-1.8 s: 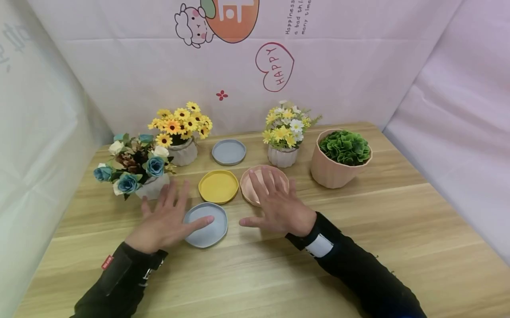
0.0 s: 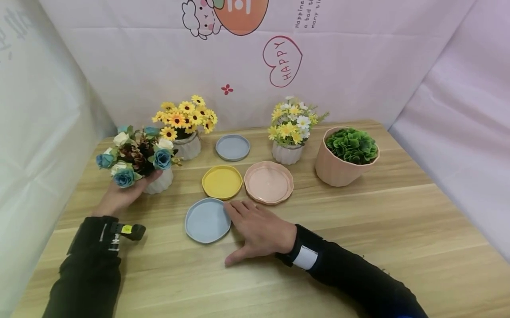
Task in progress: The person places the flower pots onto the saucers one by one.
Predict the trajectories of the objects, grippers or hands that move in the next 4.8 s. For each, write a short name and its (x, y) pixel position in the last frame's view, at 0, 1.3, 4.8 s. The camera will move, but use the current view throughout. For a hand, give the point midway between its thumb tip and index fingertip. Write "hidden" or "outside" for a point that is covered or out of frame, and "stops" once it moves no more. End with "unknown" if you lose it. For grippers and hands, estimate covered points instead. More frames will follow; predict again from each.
white pot of blue and cream roses: (143, 162) (142, 161) (179, 186)
blue-grey faceted saucer: (208, 221) (211, 209) (197, 202)
left hand: (158, 161) (165, 160) (161, 196)
right hand: (228, 233) (214, 210) (216, 204)

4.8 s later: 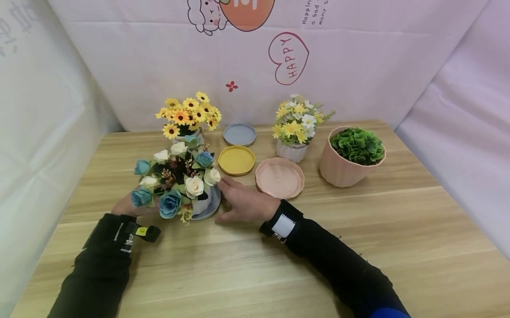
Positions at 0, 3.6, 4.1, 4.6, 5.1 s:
white pot of blue and cream roses: (182, 184) (132, 176) (119, 170) stops
blue-grey faceted saucer: (200, 201) (147, 195) (135, 191) stops
right hand: (219, 203) (169, 200) (155, 193) (154, 193) (163, 189)

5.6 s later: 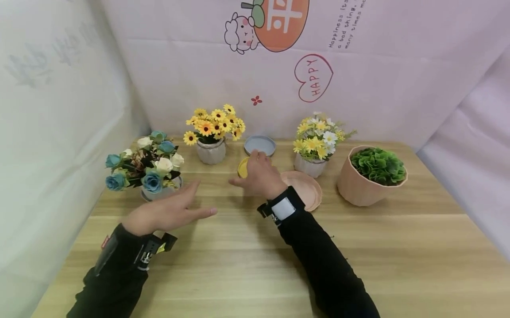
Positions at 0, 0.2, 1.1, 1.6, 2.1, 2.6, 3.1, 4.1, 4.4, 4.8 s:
yellow saucer: (255, 170) (255, 170) (254, 170) (251, 175) (245, 186) (244, 204) (247, 214) (250, 218) stops
white pot of yellow sunflowers: (213, 134) (213, 134) (214, 134) (213, 134) (212, 136) (212, 136) (211, 137) (212, 141) (213, 144) (213, 147)
left hand: (213, 190) (218, 182) (219, 142) (220, 143) (220, 144) (219, 144) (220, 144) (219, 148) (219, 151) (221, 155)
right hand: (246, 167) (255, 166) (256, 172) (254, 177) (248, 187) (247, 207) (251, 217) (253, 221) stops

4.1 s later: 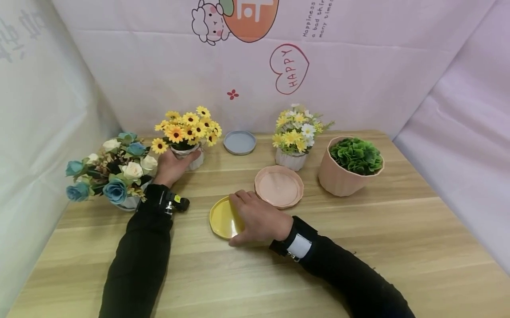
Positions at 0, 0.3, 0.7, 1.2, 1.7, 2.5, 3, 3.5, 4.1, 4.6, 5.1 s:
white pot of yellow sunflowers: (186, 140) (188, 143) (189, 146) (189, 152) (193, 160) (197, 174) (200, 179) stops
left hand: (196, 147) (196, 149) (198, 154) (198, 157) (203, 168) (206, 182) (206, 197) (208, 203) stops

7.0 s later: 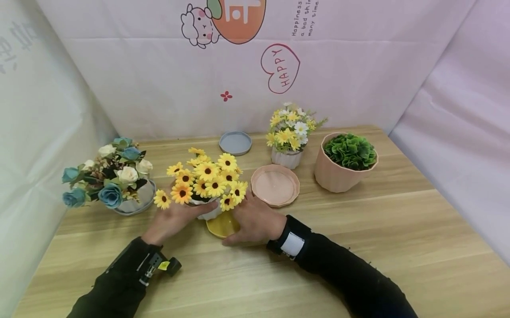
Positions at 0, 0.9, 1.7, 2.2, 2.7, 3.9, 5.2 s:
white pot of yellow sunflowers: (204, 186) (199, 182) (200, 181) (200, 181) (198, 180) (203, 186) (215, 195)
left hand: (198, 200) (207, 191) (206, 189) (205, 191) (205, 190) (209, 195) (222, 209)

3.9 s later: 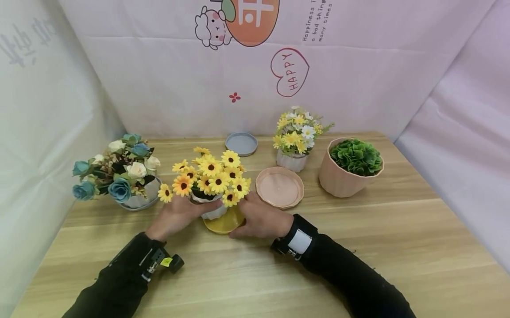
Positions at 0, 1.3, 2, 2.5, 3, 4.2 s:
yellow saucer: (223, 216) hidden hidden hidden hidden (185, 174)
white pot of yellow sunflowers: (209, 185) (220, 194) (219, 191) (205, 178) (193, 166) (183, 150)
left hand: (214, 194) (227, 208) (217, 205) (206, 193) (196, 183) (187, 169)
right hand: (230, 215) (222, 216) (220, 210) (211, 200) (204, 189) (197, 176)

